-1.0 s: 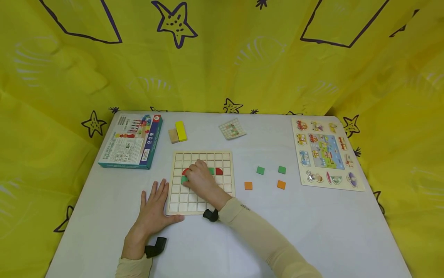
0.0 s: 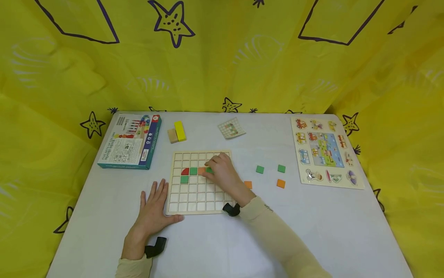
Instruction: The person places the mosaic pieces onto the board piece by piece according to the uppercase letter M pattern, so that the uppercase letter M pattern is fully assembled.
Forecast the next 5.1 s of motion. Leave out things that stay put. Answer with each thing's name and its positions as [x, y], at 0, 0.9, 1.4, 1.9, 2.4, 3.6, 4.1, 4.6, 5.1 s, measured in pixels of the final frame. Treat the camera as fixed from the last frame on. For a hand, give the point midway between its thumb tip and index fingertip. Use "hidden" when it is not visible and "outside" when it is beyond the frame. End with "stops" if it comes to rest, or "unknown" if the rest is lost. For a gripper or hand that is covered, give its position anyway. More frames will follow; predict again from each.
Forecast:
green square mosaic tile: [260, 169] [260, 169] [260, 169] [260, 169] [253, 168] [206, 176] [201, 178] stops
right hand: [207, 171] [255, 166] [262, 171] [263, 171] [256, 169] [209, 178] [204, 180] [208, 178] [237, 169]

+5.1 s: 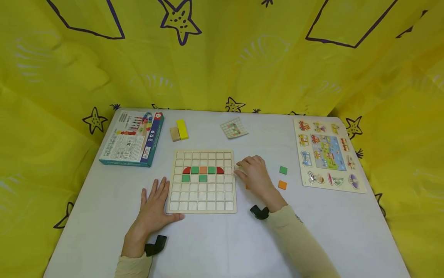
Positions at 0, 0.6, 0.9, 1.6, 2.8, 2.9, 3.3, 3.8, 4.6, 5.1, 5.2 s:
green square mosaic tile: [284, 170] [284, 170] [284, 170] [283, 169] [231, 172] [229, 173] [222, 176] stops
right hand: [239, 169] [275, 167] [284, 170] [286, 170] [233, 174] [230, 175] [223, 179] [221, 180] [237, 177] [251, 185] [252, 186]

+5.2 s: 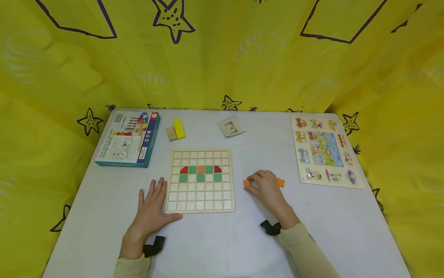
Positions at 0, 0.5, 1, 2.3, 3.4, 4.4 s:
orange square mosaic tile: [247, 183] [246, 184] [231, 178] [183, 185] stops
right hand: [250, 184] [249, 186] [233, 180] [185, 187] [187, 186] [240, 175]

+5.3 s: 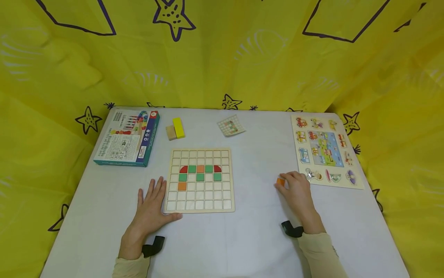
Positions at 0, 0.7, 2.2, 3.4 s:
orange square mosaic tile: [281, 181] [280, 180] [224, 182] [217, 185]
right hand: [281, 181] [282, 183] [225, 184] [219, 187]

